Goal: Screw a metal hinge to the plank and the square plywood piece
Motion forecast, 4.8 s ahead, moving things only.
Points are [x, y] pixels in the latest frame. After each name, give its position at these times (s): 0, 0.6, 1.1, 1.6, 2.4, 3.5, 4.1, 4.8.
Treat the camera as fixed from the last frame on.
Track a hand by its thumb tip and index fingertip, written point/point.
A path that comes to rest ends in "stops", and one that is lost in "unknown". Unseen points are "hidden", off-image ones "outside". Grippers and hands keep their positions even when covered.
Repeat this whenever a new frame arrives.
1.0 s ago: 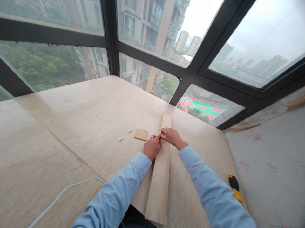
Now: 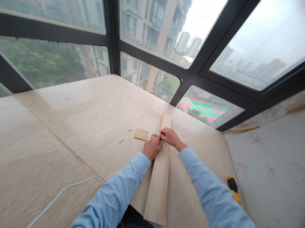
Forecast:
small metal screw: hidden [161, 128] [131, 136] [128, 138] stops
right hand: [162, 135]/[161, 136] [163, 128]/[162, 127] [135, 134]/[132, 134] [144, 129]/[140, 129] [161, 139]/[161, 140] [165, 140]/[165, 142] [163, 137]/[164, 141] [174, 146]/[174, 152]

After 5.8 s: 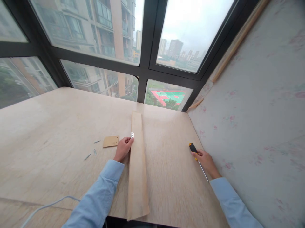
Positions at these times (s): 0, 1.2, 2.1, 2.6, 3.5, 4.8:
black and yellow screwdriver: [196, 157] [104, 116] [109, 117] [112, 119] [104, 118] [112, 119]
left hand: [134, 138]/[133, 140] [130, 138]/[130, 144] stops
right hand: [192, 152]/[193, 153] [139, 128]/[141, 125] [141, 128]/[142, 125] [137, 126]/[141, 118] [134, 127]/[137, 116] [136, 127]/[138, 123]

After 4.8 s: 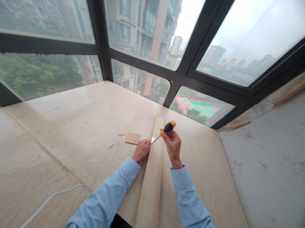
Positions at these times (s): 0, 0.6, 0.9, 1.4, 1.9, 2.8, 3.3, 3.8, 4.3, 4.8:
right hand: [162, 133]/[164, 129] [165, 134]/[164, 129] [160, 135]/[165, 129] [160, 136]/[165, 128] [161, 134]/[165, 130] [161, 135]/[167, 128] [163, 134]/[168, 129] [164, 134]/[169, 128] [163, 135]/[171, 124] [162, 137]/[169, 125]

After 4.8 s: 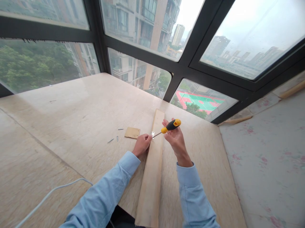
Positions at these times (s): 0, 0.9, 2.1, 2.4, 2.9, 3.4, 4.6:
black and yellow screwdriver: [165, 130] [172, 128] [201, 171] stops
right hand: [163, 131]/[170, 119] [171, 126]/[177, 120] [198, 163]/[204, 164] [196, 157]/[200, 158] [153, 135]/[152, 138] stops

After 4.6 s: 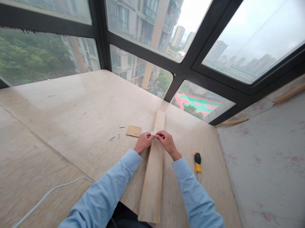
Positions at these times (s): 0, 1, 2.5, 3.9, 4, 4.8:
small metal hinge: [153, 134] [153, 134] [145, 133] [110, 130] stops
small metal screw: hidden [156, 137] [158, 143] [144, 140] [135, 139] [123, 135]
left hand: [154, 135]/[153, 139] [153, 136]/[152, 138] [148, 135]/[144, 136] [107, 134]/[104, 133] [105, 133]/[103, 132] [107, 132]/[105, 130]
right hand: [155, 135]/[155, 136] [159, 133]/[159, 136] [162, 138]/[159, 141] [145, 137]/[145, 138] [135, 136]/[137, 138] [126, 132]/[127, 136]

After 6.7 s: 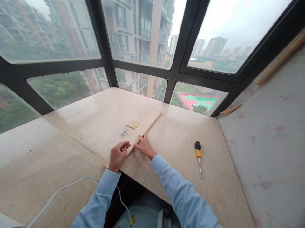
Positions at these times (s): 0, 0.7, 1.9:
black and yellow screwdriver: [199, 153] [199, 153] [114, 134]
left hand: [128, 146]/[130, 143] [154, 156]/[157, 155] [110, 141]/[113, 140]

